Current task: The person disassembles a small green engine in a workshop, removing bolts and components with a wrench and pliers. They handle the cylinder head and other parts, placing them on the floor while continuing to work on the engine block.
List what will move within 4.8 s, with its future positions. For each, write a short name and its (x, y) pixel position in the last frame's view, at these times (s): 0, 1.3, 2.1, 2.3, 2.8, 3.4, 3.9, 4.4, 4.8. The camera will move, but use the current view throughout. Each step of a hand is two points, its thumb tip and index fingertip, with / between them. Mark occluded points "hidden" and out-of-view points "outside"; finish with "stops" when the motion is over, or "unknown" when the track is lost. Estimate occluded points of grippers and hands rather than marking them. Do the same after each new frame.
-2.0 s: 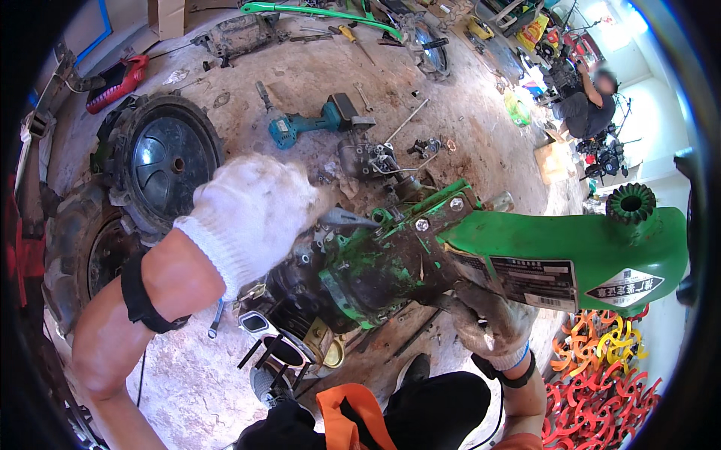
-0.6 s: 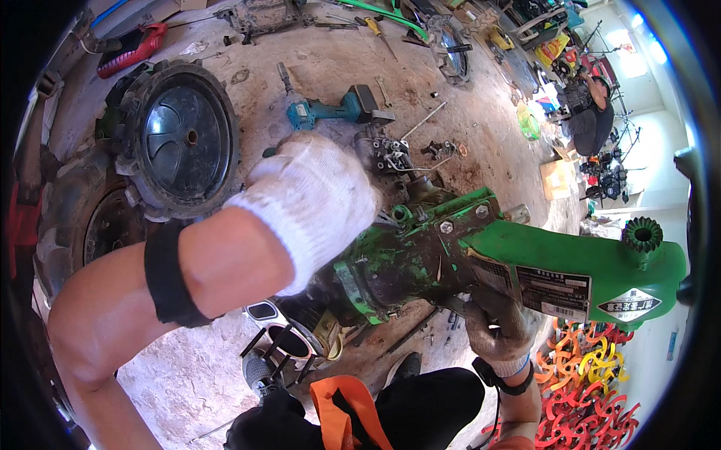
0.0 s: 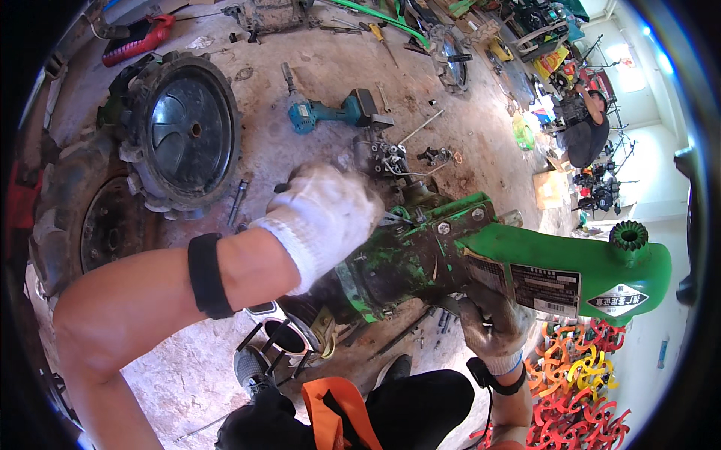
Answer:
green and yellow needle-nose pliers: (389, 216) (189, 244) (205, 284) (199, 295) (216, 329) stops
short dark metal rod: hidden hidden (522, 254) (518, 247) hidden hidden hidden (359, 282) (360, 279)
left hand: (340, 214)/(343, 204) (193, 269)/(198, 248) (224, 321)/(205, 296) (222, 326)/(204, 301) (245, 314)/(239, 295) (322, 241)/(324, 219) (328, 234)/(321, 218) (325, 229)/(324, 212) (325, 230)/(318, 216)
right hand: (467, 302)/(468, 289) (462, 304)/(468, 294) (511, 254)/(513, 241) (516, 237)/(510, 221) (490, 211)/(479, 190) (487, 222)/(483, 192) (385, 309)/(384, 299) (354, 296)/(357, 283) (357, 286)/(356, 275)

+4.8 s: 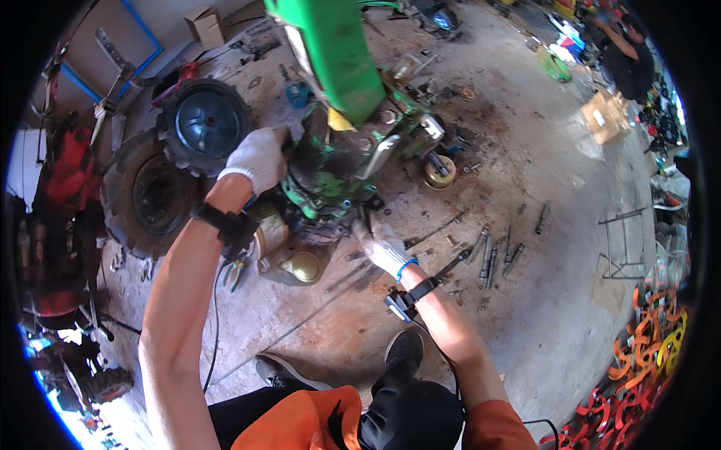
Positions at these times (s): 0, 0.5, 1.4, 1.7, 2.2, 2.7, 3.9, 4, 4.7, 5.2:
short dark metal rod: (363, 217) (354, 212) (364, 218) (386, 223) hidden hidden hidden hidden (329, 211) (312, 218)
left hand: (284, 153)/(280, 145) (276, 145)/(275, 137) (251, 181)/(249, 153) (240, 250)/(225, 213) (265, 255)/(253, 219) (271, 258)/(259, 222) (227, 224)/(215, 205) (226, 224)/(211, 202) (181, 210)/(189, 196) (175, 216)/(177, 206)
right hand: (355, 221)/(362, 216) (351, 226)/(353, 210) (353, 237)/(355, 219) (381, 241)/(376, 228) (421, 233)/(413, 236) (443, 259)/(434, 251) (364, 224)/(372, 223) (355, 221)/(370, 221) (314, 225)/(318, 225) (308, 224)/(311, 231)

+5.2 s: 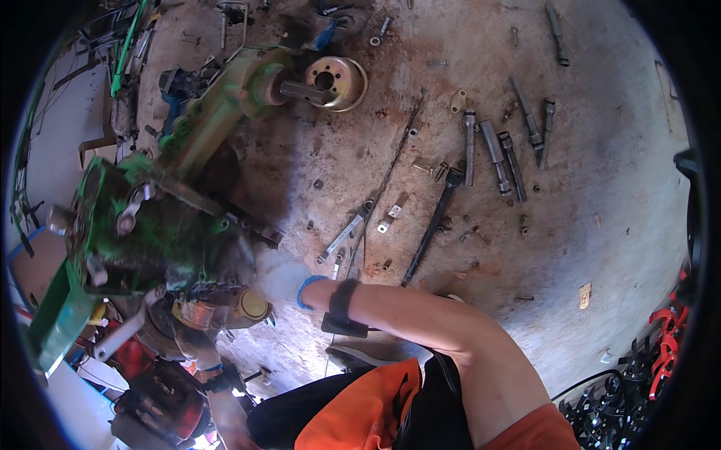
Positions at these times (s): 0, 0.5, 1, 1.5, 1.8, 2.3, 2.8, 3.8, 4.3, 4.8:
short dark metal rod: (246, 254) (233, 258) (255, 266) (274, 262) (275, 251) hidden hidden hidden hidden hidden
left hand: (181, 319)/(180, 307) (182, 322)/(180, 313) (206, 348)/(197, 342) (218, 355)/(221, 349) (217, 342)/(226, 336) (231, 331)/(236, 318) (249, 349)/(258, 335) (224, 363)/(240, 354) (229, 363)/(236, 351) (228, 364)/(225, 344)
right hand: (242, 269)/(260, 260) (228, 277)/(245, 265) (253, 285)/(271, 276) (271, 282)/(291, 273) (272, 273)/(293, 267) (312, 239)/(309, 222) (370, 184)/(369, 174) (511, 363)/(529, 298) (532, 308)/(537, 254) (472, 154)/(456, 136)

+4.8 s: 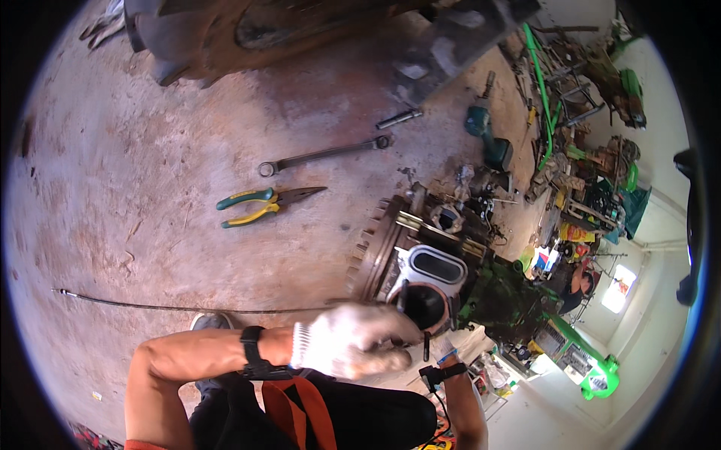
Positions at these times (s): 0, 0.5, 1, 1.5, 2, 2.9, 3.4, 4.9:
left hand: (401, 359)/(409, 333) (364, 237)/(356, 206) (356, 226)/(353, 203) (356, 247)/(349, 215) (350, 248)/(355, 239) (393, 193)/(389, 193) (424, 210)/(421, 188) (419, 194)/(416, 180)
right hand: (423, 337)/(421, 325) (410, 313)/(416, 302) (421, 331)/(427, 317) (404, 329)/(464, 276) (401, 317)/(459, 271) (398, 309)/(450, 265) (399, 328)/(449, 272) (438, 303)/(438, 292)

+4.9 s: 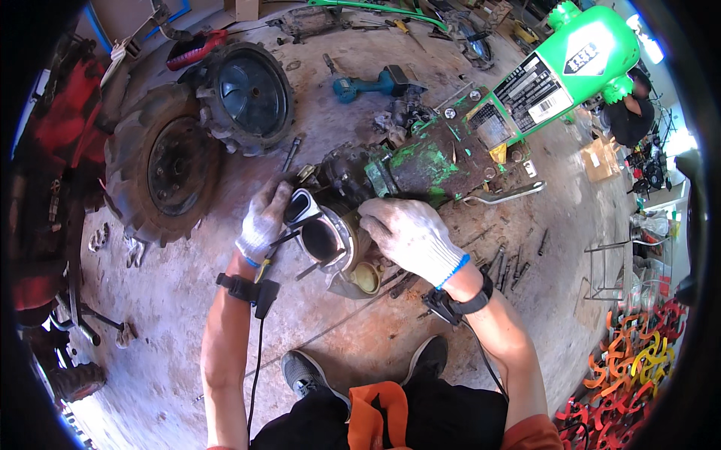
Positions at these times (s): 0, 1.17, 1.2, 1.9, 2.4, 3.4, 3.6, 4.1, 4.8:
left hand: (287, 186)/(294, 179) (351, 299)/(348, 290) (353, 302)/(349, 293) (307, 310)/(328, 282) (291, 248)/(319, 221) (327, 234)/(328, 217) (328, 225)/(333, 215) (310, 230)/(310, 235) (316, 241)/(322, 239)
right hand: (370, 225)/(369, 218) (400, 285)/(401, 271) (398, 287)/(398, 271) (356, 286)/(355, 249) (355, 246)/(356, 210) (468, 200)/(521, 176) (453, 190)/(509, 150) (463, 171)/(498, 141) (461, 184)/(503, 157)

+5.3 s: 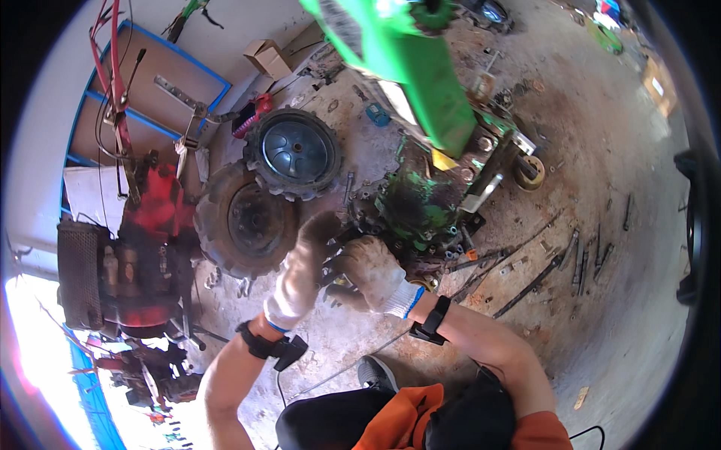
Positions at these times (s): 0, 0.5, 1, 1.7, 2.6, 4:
small metal wrench: hidden hidden hidden (356, 261) (337, 246) (336, 235)
left hand: (293, 236)/(321, 210) (357, 276)/(354, 233) (334, 292)/(324, 262) (352, 318)/(344, 288) (316, 256)/(328, 239) (309, 225)/(318, 225)
right hand: (331, 295)/(335, 267) (345, 287)/(344, 270) (394, 281)/(389, 268) (368, 314)/(347, 275) (383, 262)/(368, 242) (388, 257)/(367, 237)

